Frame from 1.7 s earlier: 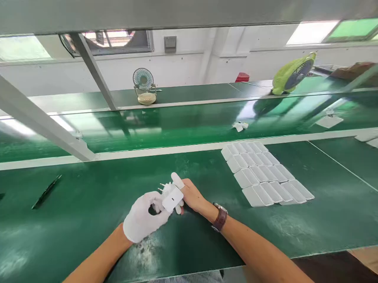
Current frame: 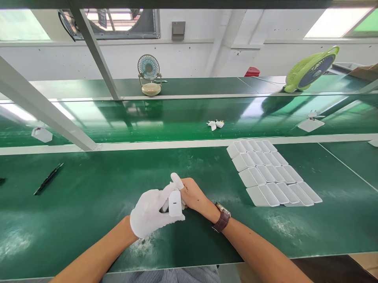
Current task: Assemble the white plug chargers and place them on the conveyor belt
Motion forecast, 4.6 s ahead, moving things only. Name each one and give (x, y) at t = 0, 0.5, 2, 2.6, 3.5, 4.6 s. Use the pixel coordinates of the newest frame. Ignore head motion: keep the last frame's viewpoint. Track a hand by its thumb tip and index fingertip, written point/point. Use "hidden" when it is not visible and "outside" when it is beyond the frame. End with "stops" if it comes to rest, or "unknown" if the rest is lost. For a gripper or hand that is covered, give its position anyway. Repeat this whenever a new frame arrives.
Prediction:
white plug charger: (174, 203) (166, 188) (155, 183) (155, 185) (156, 182) (161, 185)
circuit board with white plug cap: (215, 124) (215, 124) (201, 162) stops
black tweezers: (49, 179) (49, 179) (49, 179) (49, 179) (49, 179) (182, 165)
left hand: (181, 207)/(178, 185) (167, 191)/(167, 175) (159, 186)/(156, 168) (157, 184)/(155, 171) (127, 174)/(130, 158) (156, 189)/(155, 176)
right hand: (172, 173)/(178, 197) (177, 168)/(174, 185) (205, 170)/(202, 157) (163, 186)/(154, 169) (158, 191)/(160, 170) (173, 176)/(166, 177)

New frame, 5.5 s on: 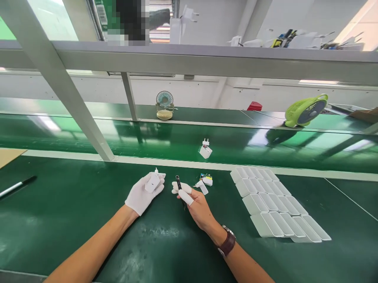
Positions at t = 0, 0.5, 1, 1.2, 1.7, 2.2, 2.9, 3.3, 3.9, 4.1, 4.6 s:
white plug charger: (152, 182) (149, 182) (163, 191) (159, 196) (163, 187) (154, 189) (154, 193) (154, 192) (153, 191) (154, 193) (155, 193)
black tweezers: (180, 189) (191, 182) (185, 188) (177, 198) (181, 194) (185, 198) (181, 209) (182, 209) stops
left hand: (152, 173)/(158, 173) (143, 167)/(154, 169) (157, 183)/(168, 179) (156, 180)/(165, 177) (168, 199)/(170, 183) (152, 175)/(160, 183) (153, 177)/(161, 186) (153, 177)/(161, 186) (152, 177)/(159, 184) (154, 176)/(161, 184) (154, 176)/(161, 186)
right hand: (178, 189)/(172, 188) (180, 178)/(184, 177) (182, 181)/(180, 180) (177, 186)/(173, 187) (183, 182)/(178, 183) (181, 192)/(175, 187) (167, 205)/(161, 196) (167, 204)/(161, 198) (165, 207)/(163, 200) (166, 205)/(163, 200) (168, 203)/(161, 199)

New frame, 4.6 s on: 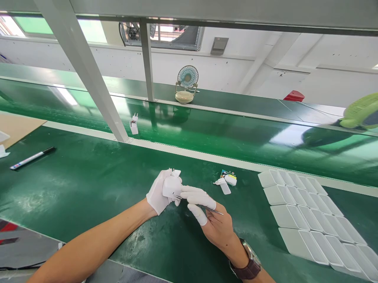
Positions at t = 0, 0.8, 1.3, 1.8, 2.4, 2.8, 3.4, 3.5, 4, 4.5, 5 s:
white plug charger: (172, 186) (172, 185) (172, 183) (171, 182) (166, 181) (181, 188) stops
black tweezers: (201, 205) (195, 212) (193, 208) (194, 206) (226, 189) (206, 197) (205, 202) stops
left hand: (172, 167)/(180, 179) (177, 174)/(177, 179) (177, 176)/(178, 177) (175, 177)/(178, 176) (171, 163)/(176, 169) unknown
right hand: (190, 203)/(185, 198) (184, 209)/(176, 205) (184, 203)/(176, 198) (183, 202)/(176, 196) (208, 186)/(202, 179) (191, 189)/(186, 183) (192, 195)/(187, 186) stops

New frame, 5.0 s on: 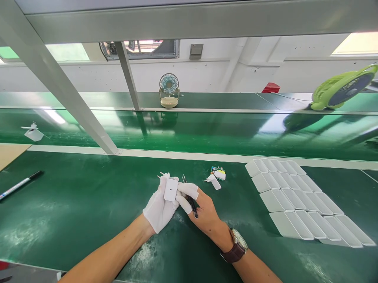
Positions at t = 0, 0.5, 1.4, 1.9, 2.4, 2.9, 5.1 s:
black tweezers: (191, 200) (192, 200) (213, 184) (131, 184) (82, 172) (80, 173) (78, 176)
white charger shell: (285, 224) (285, 224) (285, 224) (285, 224) hidden hidden (260, 183)
left hand: (164, 175)/(176, 178) (164, 174)/(173, 174) (164, 191)/(161, 172) (131, 184)/(137, 185) (78, 174)/(81, 171) (75, 175)/(77, 170) (251, 183)/(251, 183)
right hand: (182, 196)/(175, 186) (183, 196)/(176, 188) (222, 194)/(201, 173) (167, 242)/(167, 209) (186, 205)/(182, 191) (194, 187)/(184, 175) (202, 182)/(203, 178)

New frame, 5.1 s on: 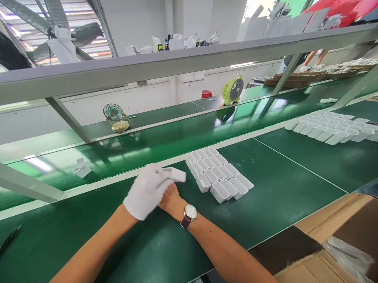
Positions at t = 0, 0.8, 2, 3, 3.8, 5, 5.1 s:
circuit board with white plug cap: hidden (145, 192) (142, 195) (121, 208) (121, 210) (117, 203) (117, 203)
white charger shell: (175, 175) (104, 200) (121, 207) (121, 212) (120, 213) (125, 207) (125, 208)
left hand: (166, 178)/(169, 177) (111, 199)/(114, 197) (110, 207)/(110, 188) (124, 213)/(121, 199) (125, 211)/(124, 201) (123, 212)/(126, 196) (122, 211)/(126, 198)
right hand: (149, 191)/(151, 187) (157, 189)/(148, 177) (149, 199)/(143, 188) (135, 214)/(121, 203) (135, 214)/(120, 204) (134, 204)/(125, 199) (133, 207)/(123, 200)

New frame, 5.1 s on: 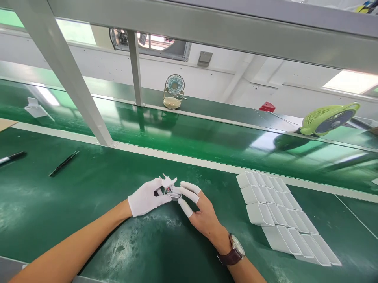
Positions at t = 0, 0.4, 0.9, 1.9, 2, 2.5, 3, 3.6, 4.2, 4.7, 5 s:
circuit board with white plug cap: (169, 185) (169, 187) (172, 180) (163, 188) (164, 187) (168, 186) (176, 175) (165, 192) (163, 195) (165, 195) (166, 193)
white charger shell: (174, 193) (170, 195) (171, 190) (164, 194) (165, 194) (167, 191) (172, 189) (172, 194) stops
left hand: (168, 193)/(173, 183) (170, 191)/(174, 186) (164, 189)/(164, 168) (166, 187)/(166, 176) (163, 183)/(164, 171) (163, 183)/(164, 171) (170, 199)/(170, 175) (173, 202)/(173, 181) (172, 203)/(172, 181) (171, 201)/(172, 181) (172, 199)/(175, 180)
right hand: (184, 198)/(178, 187) (180, 202)/(172, 193) (180, 197)/(173, 188) (171, 201)/(162, 192) (172, 199)/(163, 190) (172, 197)/(165, 184) (179, 186)/(173, 177) (176, 186)/(165, 189) (173, 189)/(163, 198) (176, 188)/(164, 192) (178, 186)/(167, 188)

